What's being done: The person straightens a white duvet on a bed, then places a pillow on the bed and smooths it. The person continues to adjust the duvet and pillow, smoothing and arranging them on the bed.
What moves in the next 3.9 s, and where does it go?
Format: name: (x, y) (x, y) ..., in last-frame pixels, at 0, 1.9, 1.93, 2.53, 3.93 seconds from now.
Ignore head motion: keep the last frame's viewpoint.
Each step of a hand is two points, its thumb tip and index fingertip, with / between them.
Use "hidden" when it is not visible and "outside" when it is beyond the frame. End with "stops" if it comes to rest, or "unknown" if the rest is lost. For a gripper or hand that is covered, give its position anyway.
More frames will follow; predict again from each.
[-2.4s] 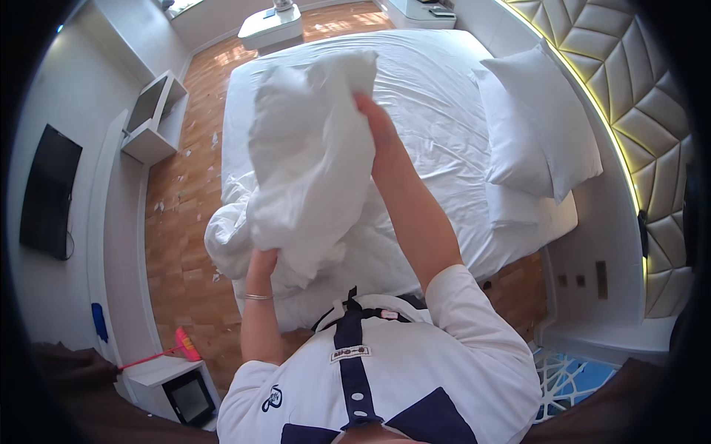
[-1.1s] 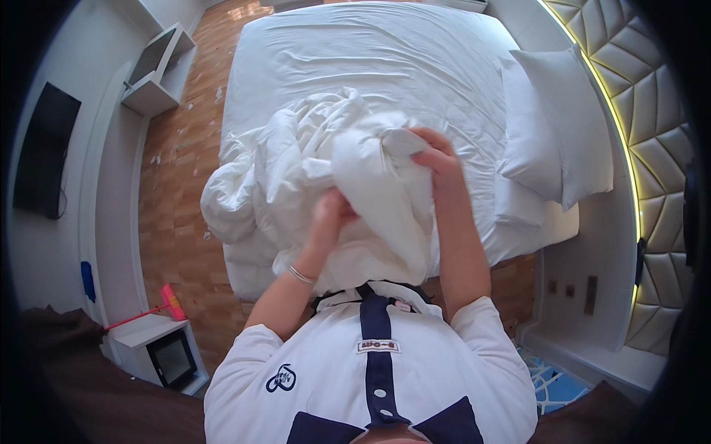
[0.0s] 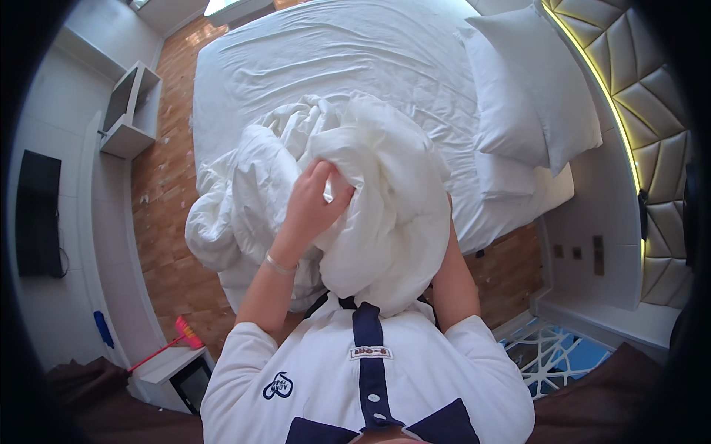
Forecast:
white duvet: (328, 200) (311, 214) (311, 211) (291, 208) (326, 204)
left hand: (349, 186)/(337, 162) (310, 218)/(304, 218) (311, 215)/(306, 216) (219, 163)/(224, 158) (320, 177)/(321, 170)
right hand: (426, 178)/(404, 178) (329, 280)/(342, 267) (330, 276)/(343, 264) (323, 198)/(327, 187) (377, 265)/(373, 259)

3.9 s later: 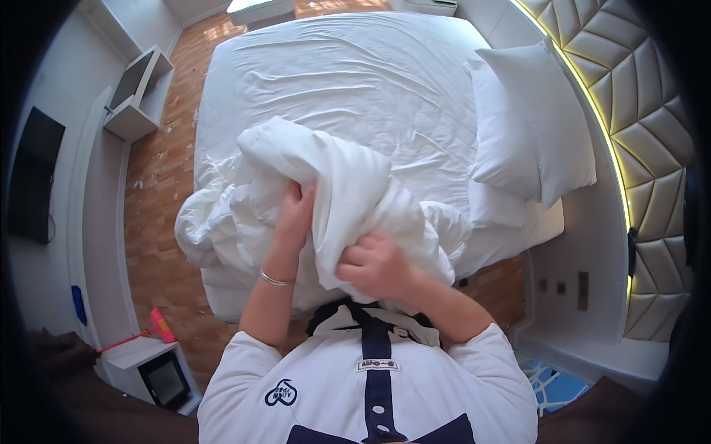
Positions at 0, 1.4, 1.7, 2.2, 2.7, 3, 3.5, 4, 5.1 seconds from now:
white duvet: (317, 211) (344, 211) (363, 204) (380, 209) (432, 191) (383, 210) (381, 222) (415, 214) (382, 190)
left hand: (315, 185)/(317, 178) (359, 187)/(323, 175) (426, 232)/(410, 228) (310, 171)/(332, 135) (300, 205)/(282, 203) (409, 241)/(402, 231) (447, 299)/(448, 292) (422, 225)/(420, 219) (422, 227)/(398, 205)
right hand: (359, 276)/(356, 270) (411, 250)/(410, 249) (416, 202)/(414, 205) (384, 232)/(387, 215) (445, 211)/(449, 207) (406, 292)/(405, 288) (428, 237)/(452, 228) (418, 242)/(411, 231) (442, 250)/(451, 239)

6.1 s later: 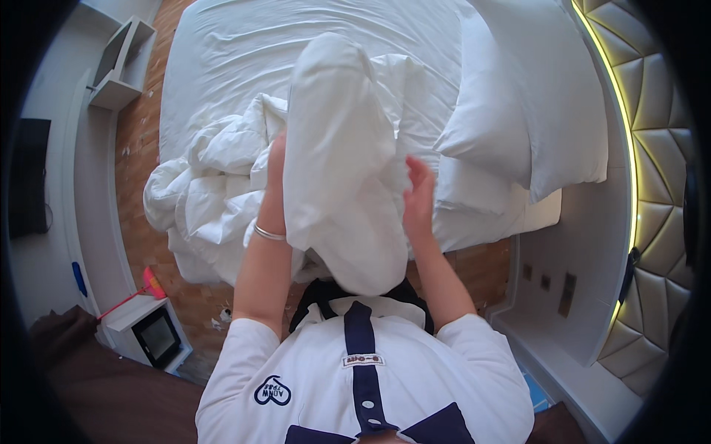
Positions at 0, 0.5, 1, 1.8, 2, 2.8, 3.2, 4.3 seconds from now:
white duvet: (306, 172) (297, 177) (295, 181) (327, 179) (324, 182) (314, 188) (305, 192) (221, 216)
left hand: (315, 140)/(319, 129) (309, 187)/(284, 166) (376, 229)/(372, 214) (326, 221)/(288, 219) (324, 232)/(315, 219) (415, 274)/(422, 246) (370, 270)/(352, 251) (232, 251)/(243, 248)
right hand: (390, 189)/(405, 159) (426, 175)/(410, 165) (434, 160)/(419, 150) (479, 190)/(463, 176) (459, 171)/(443, 161) (399, 205)/(406, 191) (380, 266)/(380, 254) (229, 210)/(227, 189)

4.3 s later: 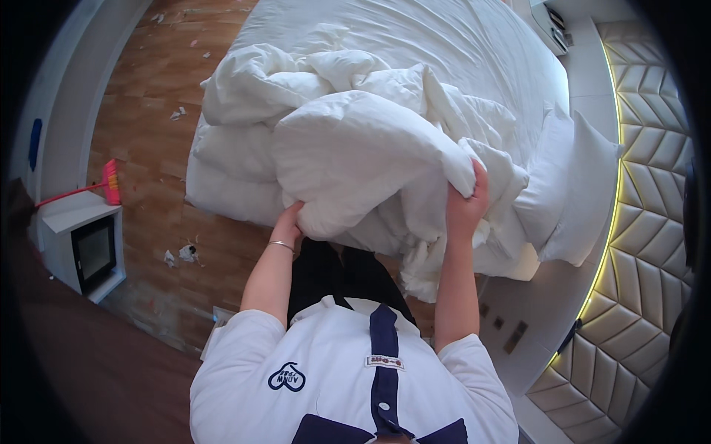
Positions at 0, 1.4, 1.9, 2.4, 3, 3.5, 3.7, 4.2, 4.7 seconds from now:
white duvet: (355, 155) (305, 127) (266, 140) (251, 191) (281, 129) (176, 84) (167, 104) (154, 182) (176, 100)
left hand: (303, 194)/(308, 195) (237, 140)/(244, 137) (207, 139)/(237, 142) (159, 166)/(172, 144) (178, 117)/(199, 121) outside (140, 44)/(159, 56) (88, 94)/(120, 110) outside/(168, 10)
right hand: (449, 173)/(468, 156) (235, 182)/(233, 133) (234, 214)/(245, 195) (200, 236)/(226, 201) (167, 189)/(168, 173) (125, 168)/(147, 160) (120, 154)/(151, 151) (136, 213)/(143, 215) (103, 85)/(106, 84)

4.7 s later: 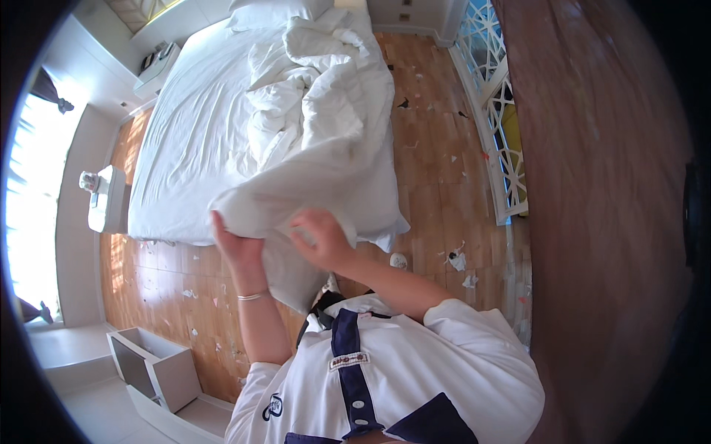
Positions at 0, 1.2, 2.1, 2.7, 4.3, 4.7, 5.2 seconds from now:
white duvet: (306, 139) (273, 183) (301, 207) (290, 216) (236, 168) (248, 160) (218, 148)
left hand: (217, 211)/(235, 194) (359, 321)/(366, 307) (331, 294)/(327, 277) (353, 335)/(361, 321) (244, 258)/(259, 282) (256, 215)/(280, 224) (157, 192)/(158, 175)
right hand: (295, 235)/(294, 226) (348, 312)/(363, 286) (424, 330)/(439, 313) (348, 327)/(353, 299) (258, 245)/(253, 232) (255, 215)/(244, 213) (264, 158)/(257, 178)

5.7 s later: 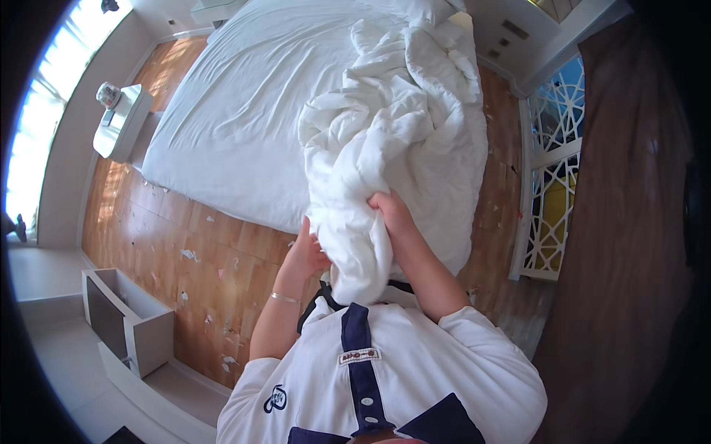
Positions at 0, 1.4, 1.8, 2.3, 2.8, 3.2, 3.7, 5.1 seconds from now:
white duvet: (383, 150) (354, 101) (353, 106) (344, 114) (327, 122) (345, 113) (339, 109) (356, 108)
left hand: (313, 221)/(336, 233) (314, 156)/(315, 161) (266, 116)/(278, 110) (293, 222)/(305, 208) (193, 213)/(197, 208) (291, 175)/(293, 156) (292, 170)/(293, 158) (283, 169)/(283, 153)
right hand: (368, 201)/(354, 193) (367, 147)/(355, 130) (379, 175)/(380, 170) (301, 167)/(312, 159) (310, 168)/(296, 163) (324, 182)/(315, 177) (305, 145)/(298, 143) (340, 159)/(338, 158)

